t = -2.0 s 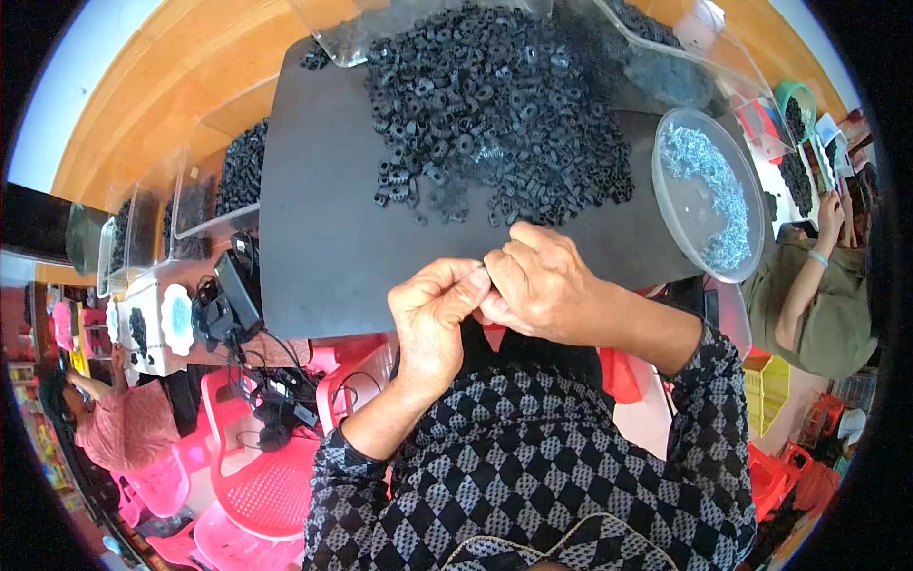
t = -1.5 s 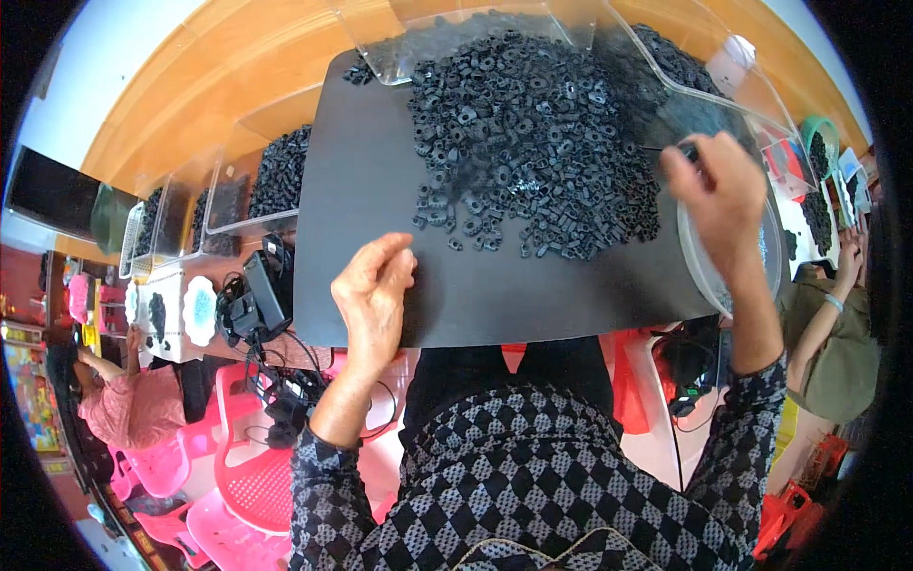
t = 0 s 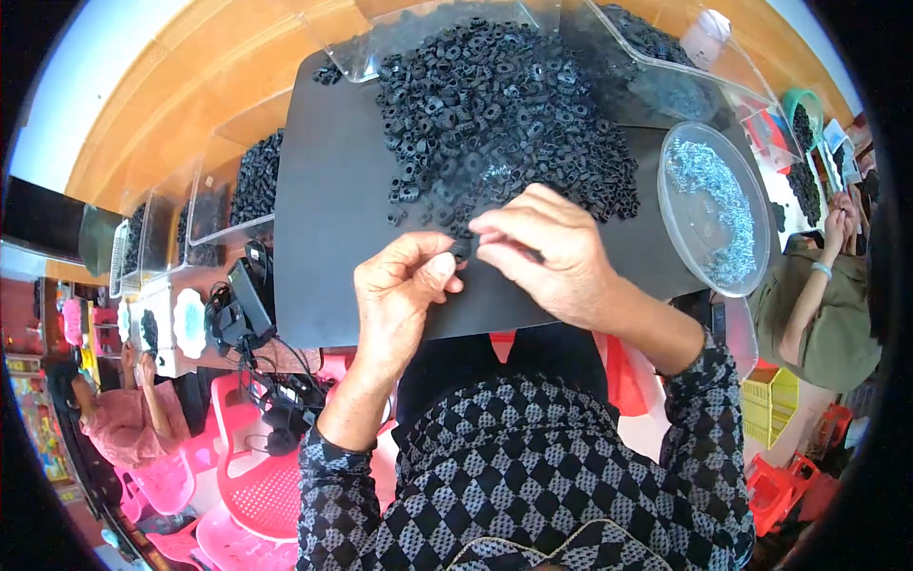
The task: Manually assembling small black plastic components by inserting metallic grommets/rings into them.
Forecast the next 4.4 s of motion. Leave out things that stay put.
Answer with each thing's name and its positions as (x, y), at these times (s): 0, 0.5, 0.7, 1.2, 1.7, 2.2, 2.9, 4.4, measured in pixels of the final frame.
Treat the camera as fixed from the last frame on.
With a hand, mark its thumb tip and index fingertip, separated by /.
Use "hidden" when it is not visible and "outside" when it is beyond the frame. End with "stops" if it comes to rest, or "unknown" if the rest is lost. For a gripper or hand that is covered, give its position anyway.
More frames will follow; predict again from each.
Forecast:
black plastic housing: (459, 250) (468, 265) (476, 272) (447, 288) (458, 283) (464, 275) (474, 267) (440, 272)
left hand: (451, 255)/(453, 246) (461, 256)/(466, 246) (464, 264)/(465, 255) (446, 293)/(446, 277) (453, 286)/(454, 272) (462, 279)/(462, 267) (473, 272)/(472, 253) (444, 276)/(443, 263)
right hand: (490, 249)/(487, 227) (479, 276)/(478, 253) (486, 279)/(484, 259) (501, 244)/(500, 227) (532, 180)/(529, 164) (521, 179)/(525, 177) (494, 268)/(501, 268) (499, 218)/(493, 205)

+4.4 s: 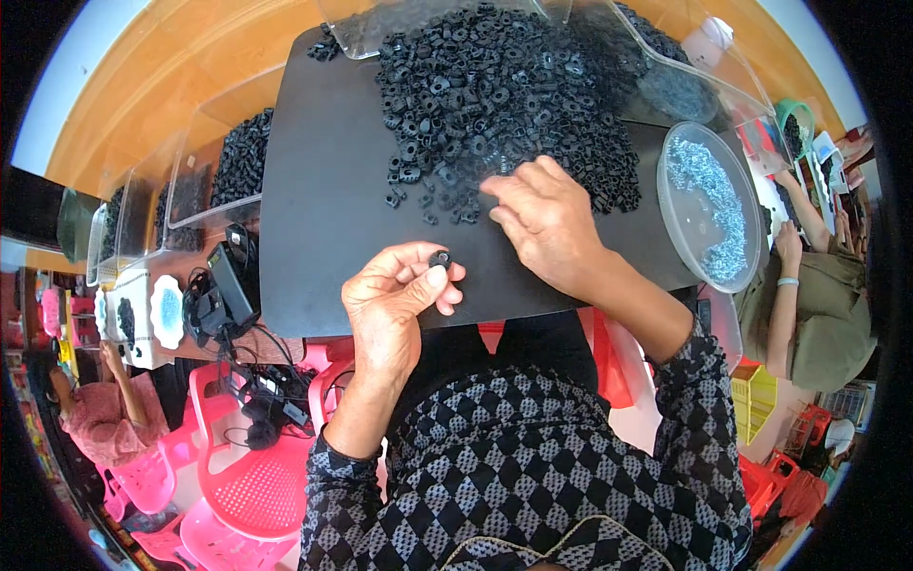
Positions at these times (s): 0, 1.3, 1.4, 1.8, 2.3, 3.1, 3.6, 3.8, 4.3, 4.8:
black plastic housing: (439, 260) (456, 234) (453, 234) (453, 228) (475, 223) (497, 242) (501, 255) (503, 258) (494, 262) (494, 260)
small black plastic insert: hidden hidden (472, 249) (474, 240) (488, 225) hidden hidden hidden (506, 258) (508, 258)
left hand: (444, 264)/(443, 251) (461, 242)/(455, 225) (460, 242)/(455, 224) (461, 234)/(447, 216) (483, 229)/(462, 208) (502, 250)/(500, 226) (505, 261)/(504, 244) (507, 264)/(507, 247) (493, 266)/(497, 255) (496, 266)/(496, 251)
right hand: (502, 206)/(496, 192) (485, 256)/(483, 236) (486, 255)/(486, 233) (490, 249)/(496, 235) (498, 233)/(490, 232) (523, 232)/(527, 234) (528, 247)/(535, 256) (528, 255)/(538, 264) (522, 271)/(533, 268) (527, 263)/(530, 267)

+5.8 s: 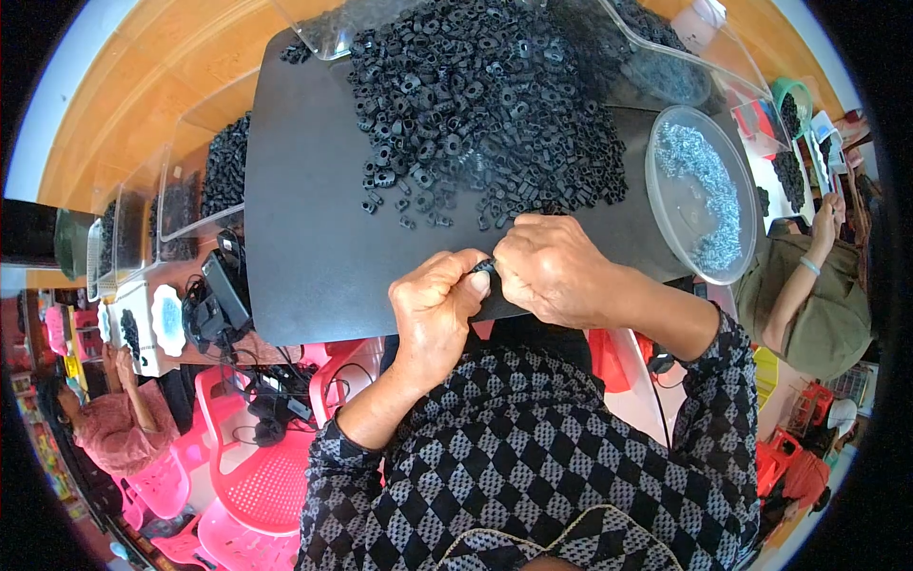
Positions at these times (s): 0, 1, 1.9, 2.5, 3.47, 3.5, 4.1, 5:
black plastic housing: (482, 267) (473, 248) (477, 260) (590, 142) hidden hidden hidden hidden
black plastic housing: hidden hidden hidden hidden (434, 220) (441, 227) (453, 256) (460, 270)
left hand: (479, 273)/(483, 261) (471, 253)/(477, 238) (475, 264)/(480, 249) (393, 254)/(390, 233) (430, 228)/(416, 212) (438, 239)/(424, 220) (451, 252)/(448, 226) (459, 274)/(456, 258)
right hand: (505, 272)/(526, 272) (480, 280)/(500, 254) (485, 282)/(503, 263) (577, 158)/(595, 132) (633, 92)/(637, 76) (616, 112)/(620, 95) (482, 274)/(479, 249) (488, 167)/(486, 148)

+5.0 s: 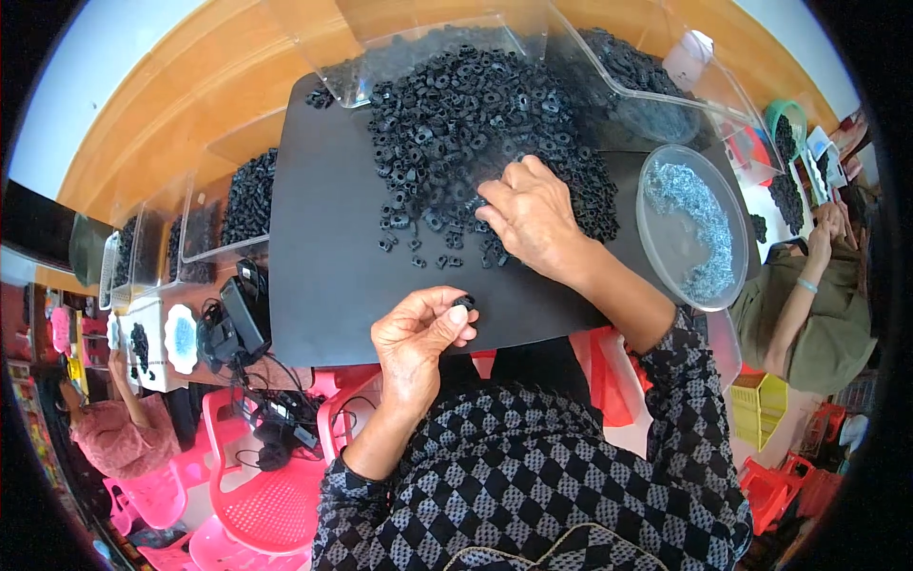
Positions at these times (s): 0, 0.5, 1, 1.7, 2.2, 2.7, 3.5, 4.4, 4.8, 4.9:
black plastic housing: (464, 303) (465, 297) (460, 287) (466, 306) (444, 314) (433, 298) (440, 273) (462, 292) stops
small black plastic insert: hidden hidden hidden hidden hidden (450, 266) (455, 282) (474, 293) stops
left hand: (462, 307)/(460, 293) (461, 300)/(460, 289) (458, 290)/(460, 277) (468, 308)/(468, 293) (446, 319)/(448, 303) (438, 303)/(439, 290) (446, 279)/(439, 259) (463, 300)/(462, 282) (466, 303)/(465, 288) (467, 304)/(464, 289)
right hand: (490, 211)/(489, 194) (496, 208)/(501, 202) (489, 268)/(500, 255) (491, 326)/(482, 295) (482, 267)/(473, 248) (465, 269)/(460, 257) (465, 288)/(462, 269) (482, 281)/(484, 281) stops

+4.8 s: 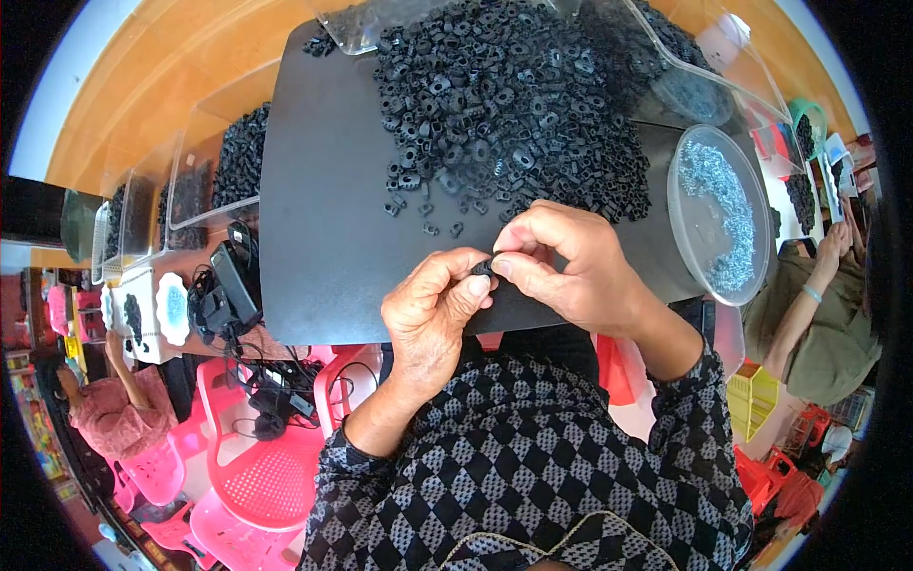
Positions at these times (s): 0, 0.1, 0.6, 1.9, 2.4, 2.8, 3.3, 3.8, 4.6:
black plastic housing: (482, 268) (481, 271) (484, 276) (486, 281) (489, 293) (495, 290) (500, 287) (495, 285) (750, 62)
small black plastic insert: (499, 269) (498, 268) (497, 265) (503, 277) (499, 288) (505, 288) hidden hidden hidden
left hand: (487, 279)/(485, 261) (488, 281)/(484, 263) (488, 283)/(484, 267) (490, 290)/(489, 273) (488, 301)/(487, 286) (493, 301)/(493, 281) (502, 291)/(502, 277) (502, 295)/(497, 273) (420, 249)/(422, 222)
right hand: (503, 260)/(508, 252) (504, 260)/(509, 250) (512, 277)/(504, 261) (521, 292)/(518, 282) (514, 304)/(525, 301) (517, 311)/(523, 298) (506, 301)/(516, 267) (507, 303)/(518, 269) (724, 47)/(734, 24)

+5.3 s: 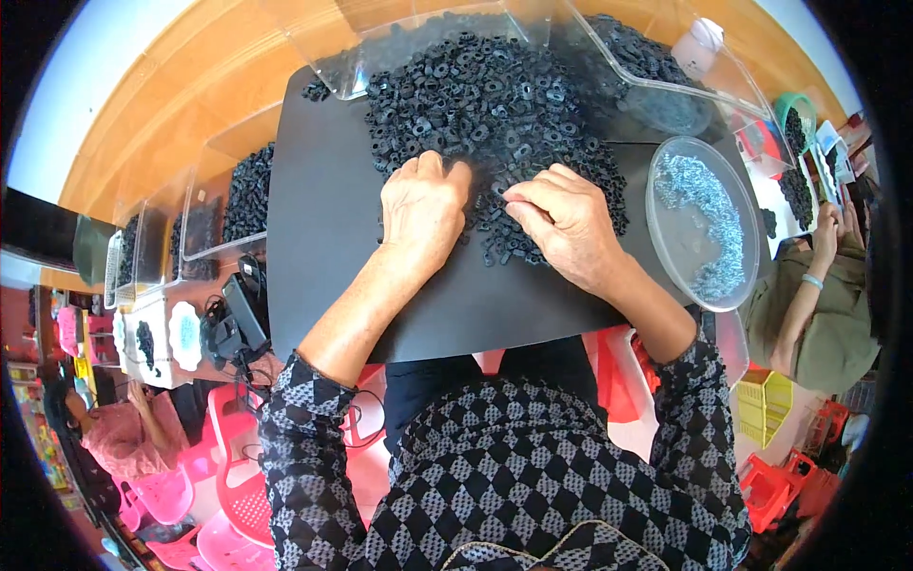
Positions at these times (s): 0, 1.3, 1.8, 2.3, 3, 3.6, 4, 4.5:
black plastic housing: hidden (454, 283) (424, 302) (419, 292) (431, 280) (433, 280) stops
left hand: (452, 191)/(458, 170) (453, 284)/(450, 267) (424, 308)/(422, 291) (417, 298)/(418, 282) (431, 286)/(428, 274) (432, 286)/(429, 275) (434, 285)/(433, 272) (439, 285)/(436, 273)
right hand: (513, 207)/(517, 200) (469, 294)/(460, 265) (470, 288)/(463, 268) (466, 257)/(464, 251) (502, 205)/(497, 195) (494, 203)/(488, 196) (498, 199)/(488, 192) (491, 205)/(486, 195)

